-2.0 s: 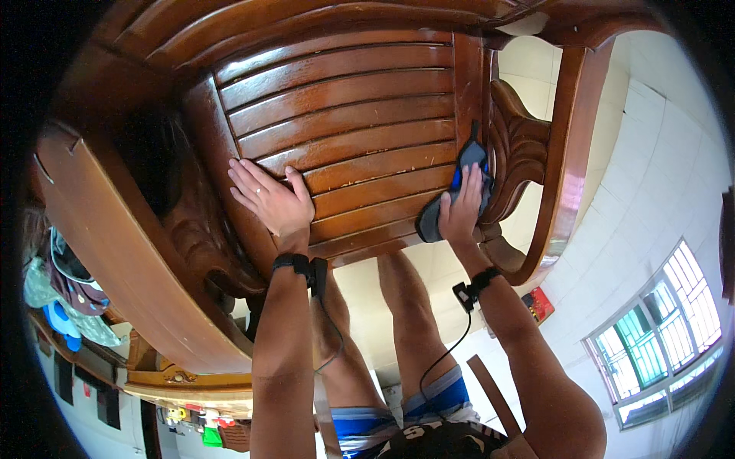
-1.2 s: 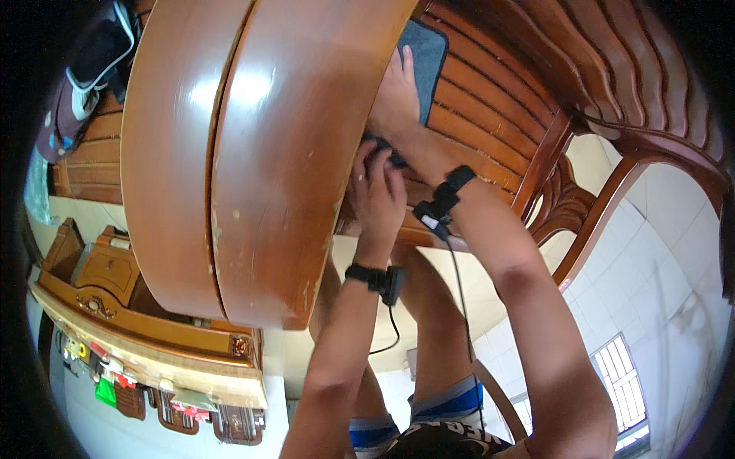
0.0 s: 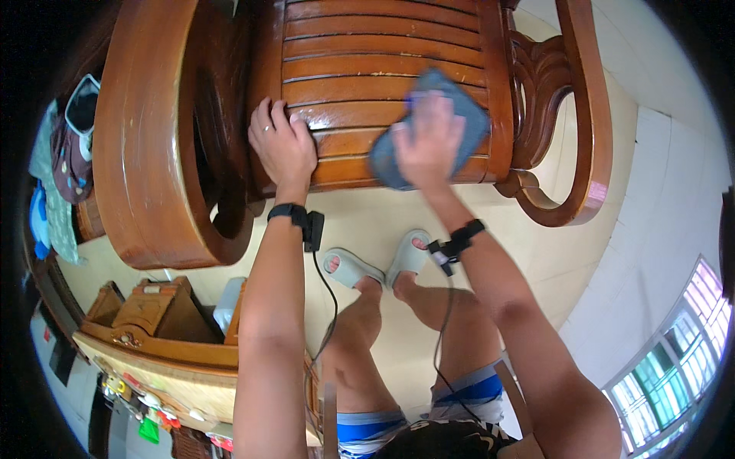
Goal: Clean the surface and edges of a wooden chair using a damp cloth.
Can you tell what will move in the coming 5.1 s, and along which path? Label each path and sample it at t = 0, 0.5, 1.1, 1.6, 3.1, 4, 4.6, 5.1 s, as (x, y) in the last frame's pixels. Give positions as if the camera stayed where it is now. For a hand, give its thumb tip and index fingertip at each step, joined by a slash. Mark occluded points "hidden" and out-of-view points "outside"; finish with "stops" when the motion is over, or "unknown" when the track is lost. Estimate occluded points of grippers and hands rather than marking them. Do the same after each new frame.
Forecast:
blue and grey cleaning cloth: (431, 130) (478, 143) (438, 110) (363, 151) (470, 147) (315, 152) (390, 154) (458, 167)
left hand: (293, 115)/(283, 102) (286, 108)/(264, 98) (287, 105)/(269, 95) (288, 167)/(280, 155) (274, 201)/(278, 197) (336, 211)/(324, 207) (346, 220)/(338, 217) (351, 222)/(345, 219)
right hand: (398, 127)/(421, 96) (453, 142)/(476, 113) (405, 92)/(425, 60) (342, 189)/(329, 154) (446, 175)/(456, 130) (334, 163)/(321, 160) (404, 175)/(385, 166) (456, 179)/(443, 164)

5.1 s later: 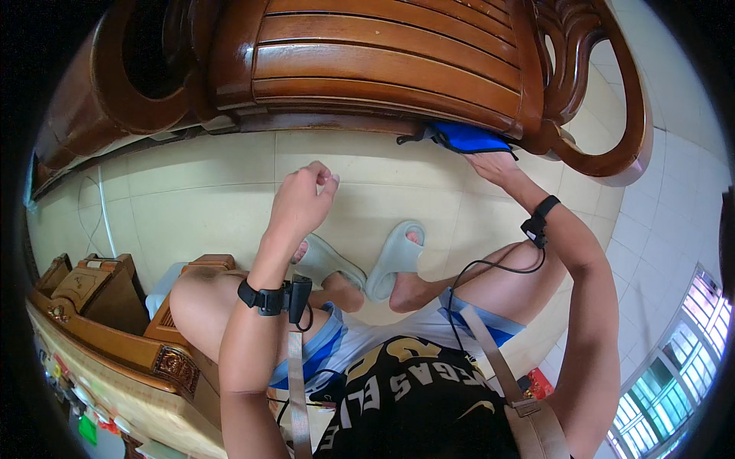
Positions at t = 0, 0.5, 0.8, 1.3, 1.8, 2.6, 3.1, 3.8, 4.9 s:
blue and grey cleaning cloth: (469, 139) (410, 131) (484, 145) (520, 161) (450, 156) (434, 183) (455, 194) (504, 98) (478, 36)
left hand: (334, 176)/(326, 177) (323, 187)/(310, 185) (325, 189)/(313, 183) (346, 194)/(333, 180) (358, 198)/(347, 183) (393, 204)/(382, 170) (428, 191)/(418, 169) (381, 32)/(354, 3) (377, 34)/(358, 10)
right hand: (466, 154)/(451, 135) (404, 145)/(385, 127) (467, 165)/(468, 137) (508, 173)/(533, 150) (460, 193)/(463, 181) (452, 178)/(454, 189) (496, 166)/(482, 159) (495, 97)/(503, 73) (453, 19)/(471, 4)

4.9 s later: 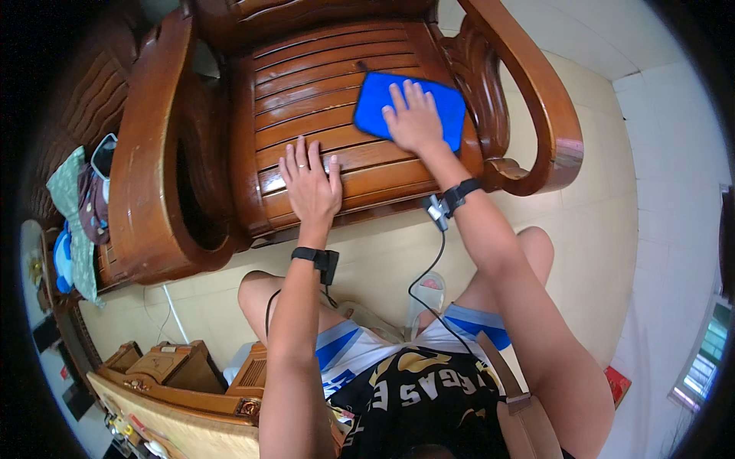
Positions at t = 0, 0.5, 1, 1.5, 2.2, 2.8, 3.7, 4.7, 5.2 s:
blue and grey cleaning cloth: (410, 111) (338, 159) (341, 149) (284, 189) (400, 62) (414, 87) (157, 284) (152, 177) (163, 96)
left hand: (332, 157)/(314, 142) (352, 152)/(334, 137) (379, 147)/(360, 117) (308, 180)/(285, 159) (427, 68)/(421, 46) (444, 100)/(434, 74) (133, 317)/(122, 274) (167, 143)/(141, 138) (185, 72)/(168, 65)
right hand: (385, 108)/(395, 84) (383, 137)/(385, 123) (423, 139)/(422, 119) (431, 142)/(428, 125) (431, 150)/(438, 133) (436, 146)/(459, 124) (441, 127)/(449, 121) (447, 131)/(454, 124) (447, 143)/(451, 134)

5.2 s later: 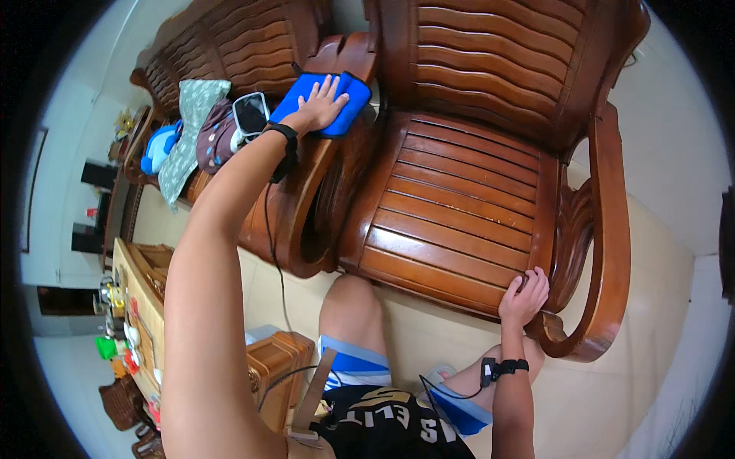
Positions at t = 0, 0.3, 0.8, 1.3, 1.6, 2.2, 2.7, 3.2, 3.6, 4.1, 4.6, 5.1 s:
blue and grey cleaning cloth: (322, 103) (332, 59) (296, 161) (281, 257) (256, 240) (307, 100) (327, 46) (336, 66) (337, 69) (290, 179) (251, 243) (275, 254)
left hand: (349, 96)/(336, 77) (355, 53)/(341, 35) (320, 169)/(319, 134) (315, 260)/(276, 250) (279, 239)/(254, 212) (315, 94)/(314, 75) (343, 35)/(341, 23) (357, 64)/(355, 45) (357, 66)/(353, 45) (316, 188)/(319, 150) (248, 233)/(233, 220) (282, 240)/(276, 228)
right hand: (521, 278)/(529, 272) (518, 283)/(527, 273) (519, 277)/(529, 269) (522, 274)/(531, 266) (523, 275)/(531, 267) (522, 286)/(532, 276) (521, 288)/(530, 276) (517, 288)/(526, 273) (514, 286)/(524, 272) (520, 276)/(528, 265) (525, 275)/(534, 266) (530, 270)/(540, 259)

